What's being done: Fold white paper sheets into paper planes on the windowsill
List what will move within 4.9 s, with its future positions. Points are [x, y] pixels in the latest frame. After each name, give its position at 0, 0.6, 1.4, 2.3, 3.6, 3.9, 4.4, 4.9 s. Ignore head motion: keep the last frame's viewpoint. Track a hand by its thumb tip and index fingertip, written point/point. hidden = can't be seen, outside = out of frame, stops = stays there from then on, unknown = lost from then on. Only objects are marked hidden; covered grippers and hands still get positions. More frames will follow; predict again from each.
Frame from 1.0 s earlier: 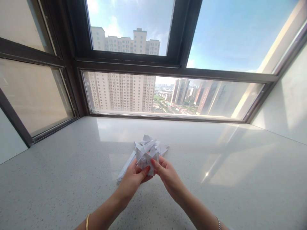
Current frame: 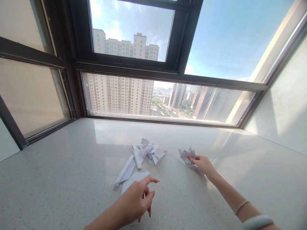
long folded white paper boat: [134, 180] [134, 180] [134, 180] [134, 180] [122, 149] [123, 149] [126, 150] [139, 163]
long folded white paper boat: [126, 171] [126, 171] [126, 171] [126, 171] [126, 171] [126, 171] [143, 173] [155, 157]
left hand: [157, 192]/[159, 186] [151, 186]/[155, 179] [131, 165]/[134, 163] [129, 165]/[125, 164] [125, 148]/[124, 147] [125, 149]/[123, 148] [128, 153]/[128, 151] [141, 166]/[140, 160]
right hand: [187, 157]/[191, 164] [185, 153]/[188, 157] [186, 153]/[190, 148] [195, 143]/[198, 143] [140, 157]/[134, 158] [128, 198]/[119, 183] [150, 180]/[144, 179] [164, 160]/[165, 163]

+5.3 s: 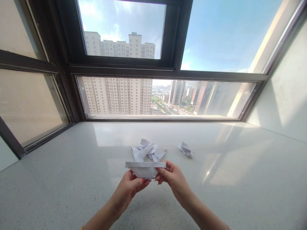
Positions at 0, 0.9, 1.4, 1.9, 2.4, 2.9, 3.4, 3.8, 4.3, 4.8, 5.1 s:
long folded white paper boat: [144, 174] [145, 171] [137, 162] [127, 155] [122, 153] [131, 159] [142, 176] [142, 174] [143, 175] hidden hidden
long folded white paper boat: [145, 169] [145, 168] [137, 160] [127, 154] [122, 153] [131, 158] [134, 165] [138, 171] [140, 171] hidden hidden
long folded white paper boat: [137, 155] [137, 155] [137, 155] [137, 165] [139, 162] [154, 165] [143, 168] [147, 165] [147, 165] [145, 169] [145, 169]
left hand: [146, 180]/[147, 169] [143, 169]/[145, 162] [134, 161]/[135, 155] [125, 156]/[126, 150] [120, 153]/[121, 148] [130, 160]/[131, 154] [144, 170]/[145, 168] [145, 171]/[146, 168] [142, 167]/[146, 167] stops
right hand: [157, 167]/[159, 170] [157, 167]/[159, 169] [165, 163]/[163, 157] [136, 173]/[138, 166] [154, 167]/[147, 166] [170, 153]/[165, 150] [160, 163]/[156, 161] [162, 161]/[158, 160] [162, 161]/[159, 161] [160, 164]/[157, 163] [159, 164]/[157, 163]

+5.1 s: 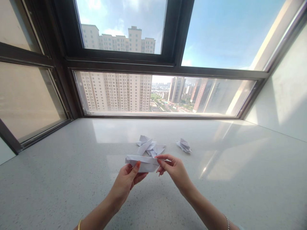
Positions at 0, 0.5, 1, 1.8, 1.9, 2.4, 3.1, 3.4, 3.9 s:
long folded white paper boat: [143, 164] [142, 163] [146, 164] [146, 165] [146, 165] [149, 168] [192, 162] stops
left hand: [141, 162]/[145, 161] [139, 162]/[142, 161] [142, 165]/[146, 162] [140, 163]/[142, 160] [139, 162]/[141, 161] [142, 165]/[142, 167] [139, 168]/[143, 168] stops
right hand: [158, 159]/[156, 159] [159, 158]/[161, 148] [158, 162]/[155, 158] [157, 163]/[158, 164] [156, 163]/[157, 164] [160, 163]/[158, 165] [198, 160]/[200, 162] [200, 160]/[200, 156] [201, 158]/[201, 156]

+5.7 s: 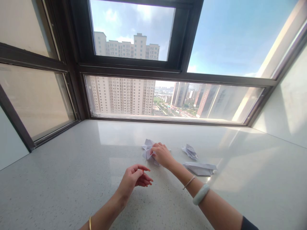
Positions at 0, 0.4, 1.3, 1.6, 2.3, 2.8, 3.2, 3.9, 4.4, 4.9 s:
white paper plane: [149, 153] [151, 168] [159, 169] [157, 166] [146, 171] [148, 175] [149, 173] [146, 176] [148, 171] [148, 171]
white paper plane: [167, 155] [167, 155] [167, 155] [167, 155] [163, 156] [159, 154] [154, 158] [152, 170] [174, 154] [162, 170]
left hand: [145, 171]/[149, 172] [140, 167]/[144, 166] [156, 179]/[155, 183] [150, 170]/[151, 166] [148, 167]/[150, 167] [149, 169]/[151, 171] [151, 169]/[153, 168] [153, 170]/[156, 171] [147, 166]/[149, 162] [155, 176]/[155, 164]
right hand: [153, 155]/[150, 155] [159, 169]/[154, 172] [155, 169]/[157, 167] [159, 165]/[157, 171] [169, 153]/[165, 151] [164, 152]/[167, 155] [163, 161]/[164, 156] [155, 176]/[152, 162] [171, 158]/[170, 160] [157, 172]/[160, 185]

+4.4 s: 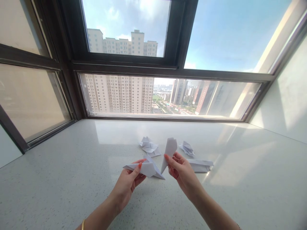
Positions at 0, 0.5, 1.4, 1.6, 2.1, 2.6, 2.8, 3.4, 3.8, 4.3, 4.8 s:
white paper plane: [142, 169] [141, 170] [143, 165] [143, 166] [143, 167] [125, 157] [125, 156] [128, 159] [134, 166] [134, 168] [139, 169]
white paper plane: [169, 152] [157, 169] [147, 168] [146, 169] [146, 169] [126, 157] [126, 157] [130, 159] [136, 168] [136, 170] [142, 170]
white paper plane: [157, 172] [157, 172] [157, 172] [157, 172] [157, 172] [157, 172] [157, 172] [156, 149] [156, 159] [154, 161] [155, 162]
left hand: [142, 164]/[145, 160] [149, 174]/[150, 162] [143, 166]/[147, 157] [144, 167]/[148, 157] [145, 169]/[149, 162] [128, 155]/[130, 153] [127, 155]/[129, 154] [131, 157]/[133, 155] [140, 163]/[143, 157] [145, 167]/[144, 161] [145, 167]/[146, 160]
right hand: [166, 156]/[165, 158] [152, 170]/[156, 183] [155, 167]/[154, 175] [153, 169]/[151, 177] [153, 169]/[151, 178] [161, 154]/[160, 158] [154, 162]/[154, 159] [160, 157]/[160, 163] [157, 162]/[156, 162] [155, 165]/[152, 164] [161, 158]/[163, 165]

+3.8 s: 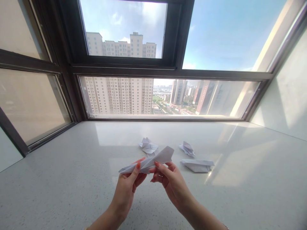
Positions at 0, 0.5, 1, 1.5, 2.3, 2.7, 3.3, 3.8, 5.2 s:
white paper plane: [134, 167] [134, 169] [139, 170] [141, 171] hidden hidden hidden hidden hidden
white paper plane: [136, 169] [135, 171] [142, 171] [142, 172] hidden hidden hidden hidden hidden
white paper plane: [156, 160] [154, 162] [154, 163] [149, 166] [147, 170] [145, 168] [149, 166] [151, 169] [154, 171]
left hand: [140, 165]/[143, 158] [145, 168]/[145, 162] [145, 168]/[146, 161] [144, 169]/[147, 161] [145, 169]/[149, 165] [140, 165]/[146, 160] [142, 165]/[142, 157] [146, 170]/[149, 166] [147, 171]/[151, 170]
right hand: [157, 162]/[156, 163] [155, 166]/[152, 165] [161, 159]/[163, 166] [156, 165]/[157, 169] [151, 169]/[153, 174] [154, 167]/[153, 162] [157, 164]/[156, 168] [157, 166]/[154, 169] [156, 166]/[157, 171]

